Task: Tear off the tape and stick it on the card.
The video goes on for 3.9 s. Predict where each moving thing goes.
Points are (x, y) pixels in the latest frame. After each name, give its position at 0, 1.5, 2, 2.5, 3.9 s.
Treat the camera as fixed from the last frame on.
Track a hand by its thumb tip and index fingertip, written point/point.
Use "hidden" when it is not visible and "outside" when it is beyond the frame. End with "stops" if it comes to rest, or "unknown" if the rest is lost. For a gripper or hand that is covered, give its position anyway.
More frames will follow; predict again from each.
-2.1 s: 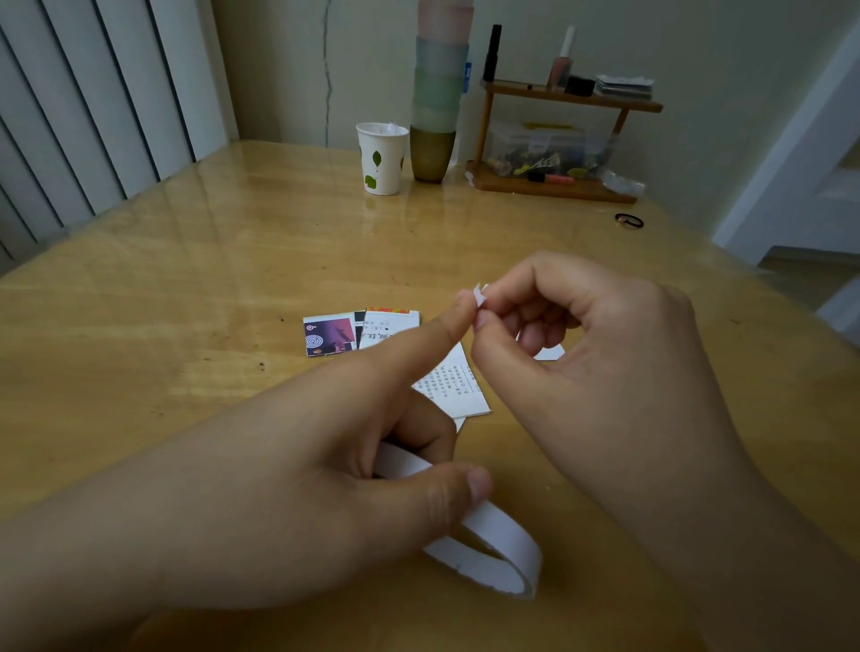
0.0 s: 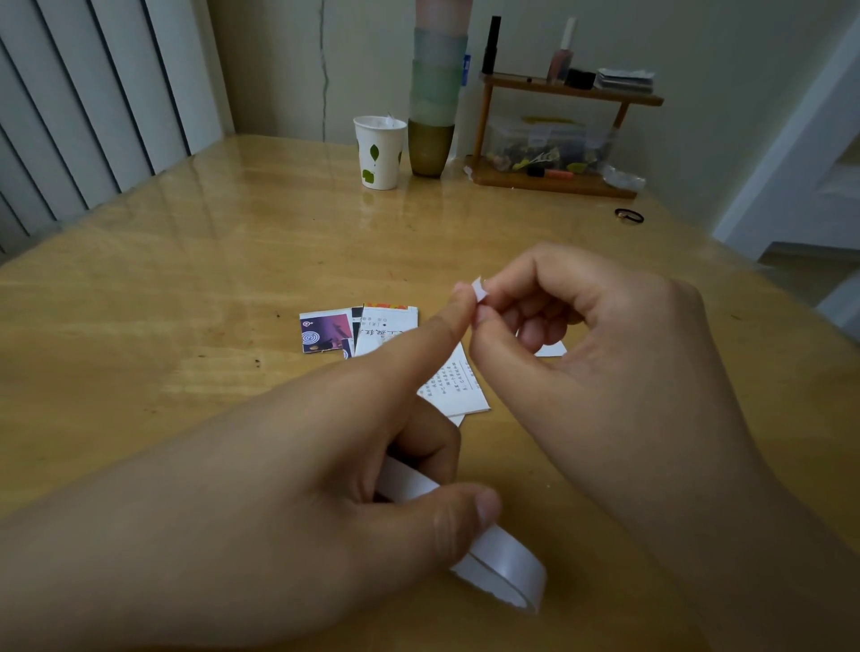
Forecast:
small piece of tape with white backing: (480, 289) (495, 278) (488, 275) (488, 270) (489, 263)
right hand: (473, 308)/(471, 322) (489, 301)/(482, 301) (491, 285)/(476, 289) (483, 278)/(475, 292) (486, 280)/(472, 277)

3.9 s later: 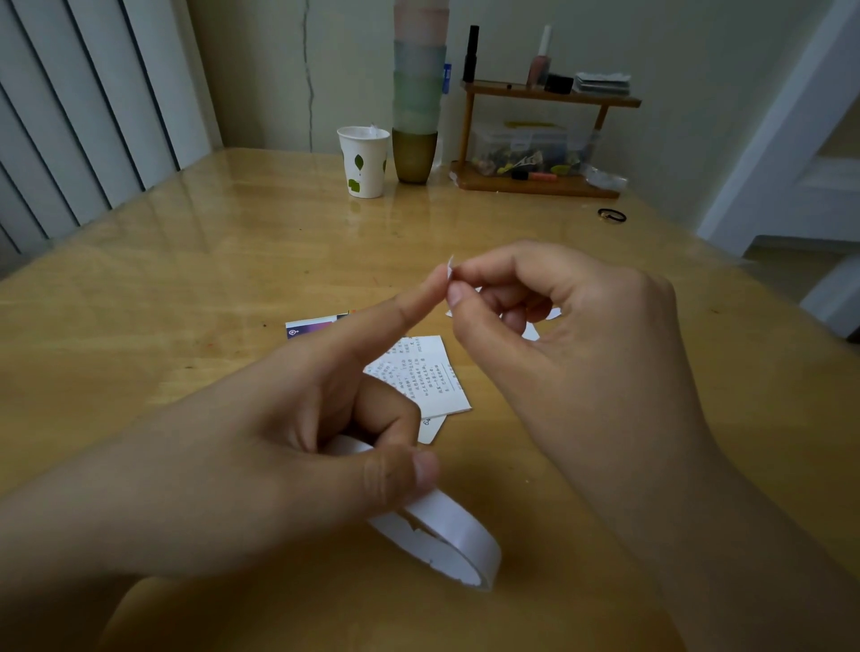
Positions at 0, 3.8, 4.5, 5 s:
small piece of tape with white backing: (450, 269) (449, 276) (449, 283) (445, 290)
left hand: (437, 480)/(478, 265) (443, 449)/(405, 433) (433, 467)/(475, 273) (431, 461)/(483, 287)
right hand: (452, 285)/(439, 282) (451, 290)/(438, 289) (452, 299)/(439, 300) (451, 303)/(438, 310)

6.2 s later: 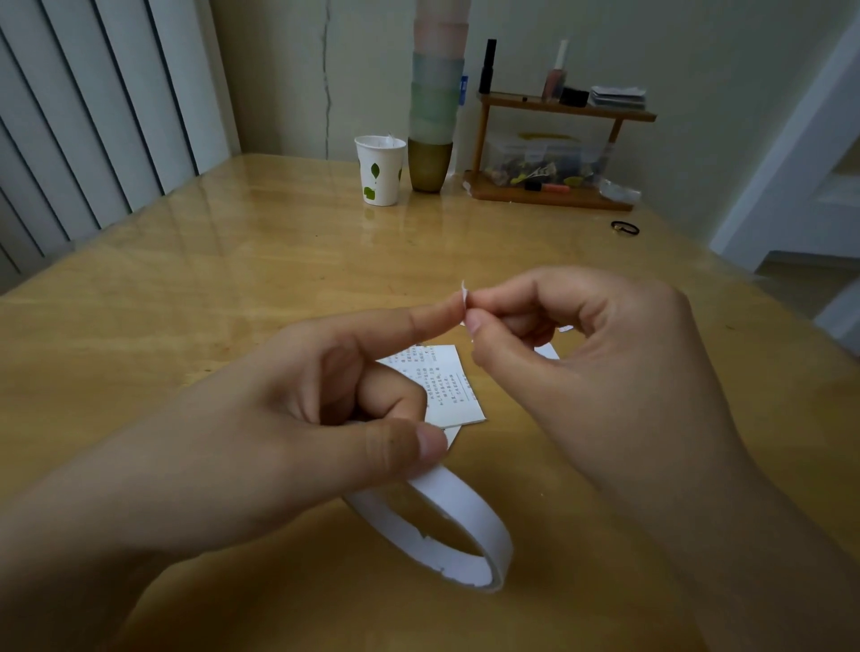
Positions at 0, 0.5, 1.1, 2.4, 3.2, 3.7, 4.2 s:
small piece of tape with white backing: (465, 294) (472, 303) (467, 301) (460, 294) (463, 292) (458, 277) (462, 283)
left hand: (456, 465)/(498, 301) (463, 481)/(509, 313) (438, 464)/(500, 308) (441, 447)/(491, 302) (397, 444)/(436, 367) (390, 396)/(438, 329) (405, 421)/(458, 335)
right hand: (465, 315)/(448, 315) (475, 319)/(465, 332) (468, 322)/(458, 330) (468, 314)/(449, 318) (478, 307)/(460, 314) (468, 304)/(469, 294) (477, 310)/(469, 302)

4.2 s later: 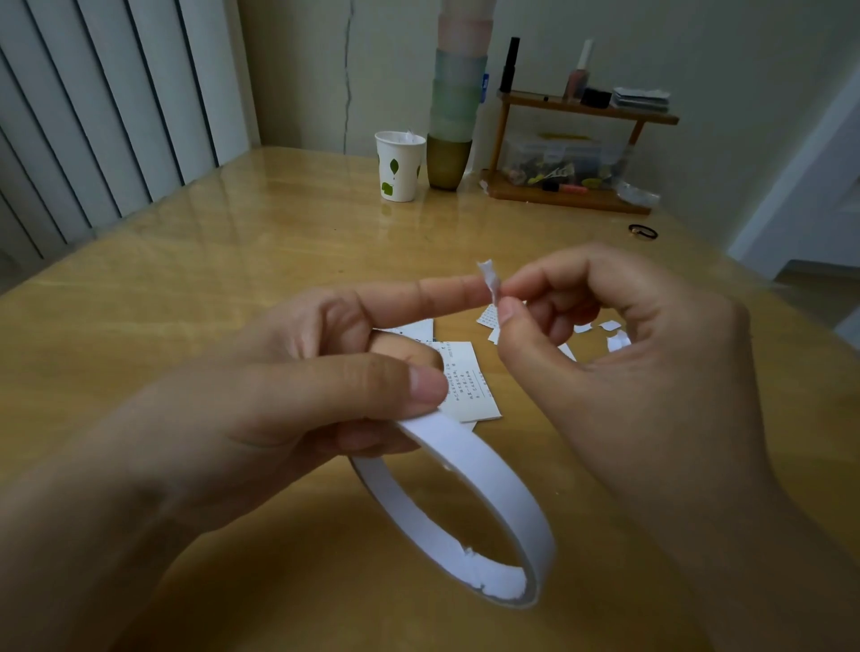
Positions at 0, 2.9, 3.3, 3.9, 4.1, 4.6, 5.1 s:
white tape roll: (453, 505) hidden hidden (434, 502) (426, 502) stops
small piece of tape with white backing: (489, 278) (498, 290) (499, 297) (493, 300) (499, 314) (610, 271) (600, 328)
right hand: (503, 306)/(496, 298) (496, 317)/(487, 320) (503, 325)/(496, 334) (509, 318)/(503, 327) (515, 314)/(511, 319) (629, 265)/(606, 291) (613, 333)/(606, 327)

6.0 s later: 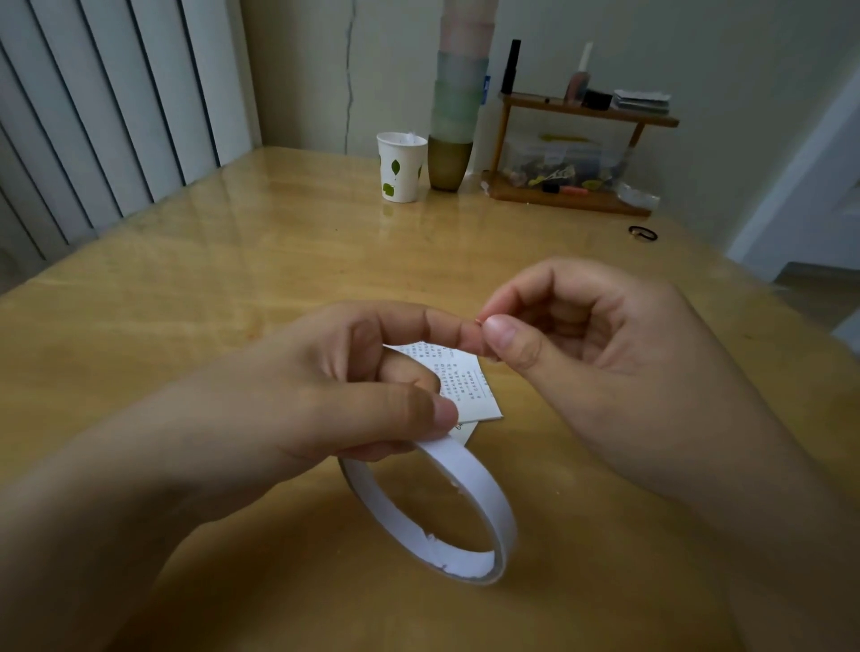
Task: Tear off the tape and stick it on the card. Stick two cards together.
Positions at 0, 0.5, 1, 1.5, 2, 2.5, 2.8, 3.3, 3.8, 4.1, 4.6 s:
white tape roll: (427, 504) (416, 491) (429, 498) (419, 416) (404, 353) (377, 361) (383, 359) (373, 279) (376, 314) (402, 354) (390, 360)
white card with printed text: (500, 336) (500, 336) (500, 336) (519, 333) (520, 337) (528, 320) (513, 307) (434, 349) (468, 443) (481, 441) (479, 445)
left hand: (454, 435)/(522, 362) (454, 434)/(506, 371) (462, 439)/(511, 296) (471, 337)/(486, 296) (428, 316)/(460, 282) (395, 273)/(438, 285) (385, 293)/(430, 296) (425, 297)/(386, 345) (426, 397)/(430, 389) (433, 422)/(476, 418) (433, 428)/(477, 423)
right hand: (476, 332)/(472, 334) (480, 303)/(466, 366) (565, 252)/(504, 352) (527, 327)/(567, 247) (516, 338)/(546, 244) (521, 325)/(549, 235) (506, 332)/(552, 212) (446, 403)/(513, 156) (483, 406)/(478, 234) (480, 402)/(461, 256) (499, 413)/(467, 439)

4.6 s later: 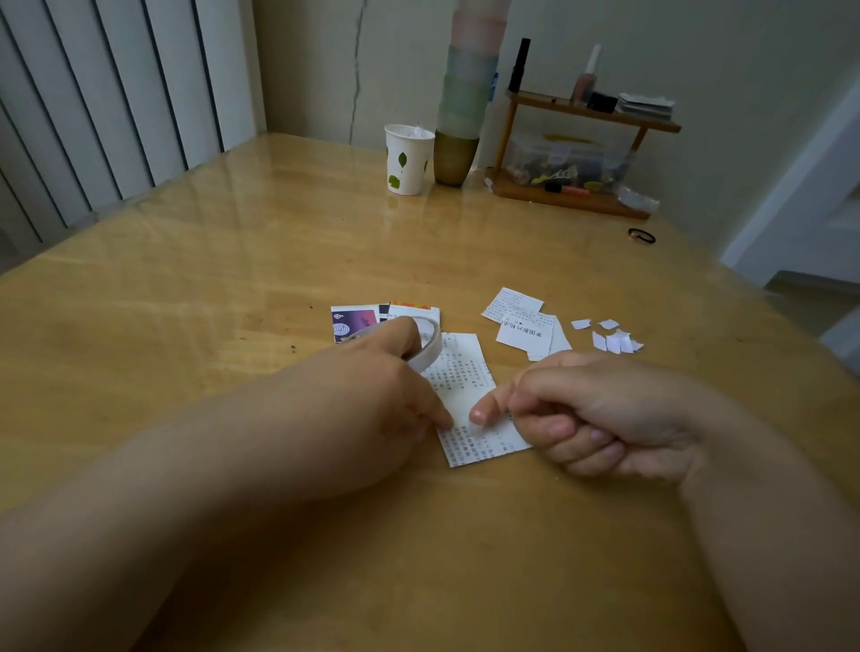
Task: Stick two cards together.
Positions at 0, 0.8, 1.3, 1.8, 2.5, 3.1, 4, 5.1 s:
white tape roll: (400, 347) (407, 357) (405, 361) (395, 363) (392, 368) (393, 354) (389, 351) (426, 344)
white card with printed text: (484, 430) (485, 431) (491, 426) (487, 417) (535, 362) (493, 413) stops
left hand: (440, 413)/(482, 410) (447, 426)/(505, 410) (450, 420)/(512, 408) (461, 426)/(483, 408) (462, 426)/(482, 417) (463, 400)/(491, 387) (457, 388)/(488, 375) (457, 358)/(476, 346)
right hand: (504, 401)/(473, 424) (505, 408)/(469, 423) (521, 377)/(470, 385) (514, 397)/(458, 407) (532, 349)/(519, 355) (495, 389)/(478, 398) (504, 347)/(521, 310) (506, 339)/(520, 297)

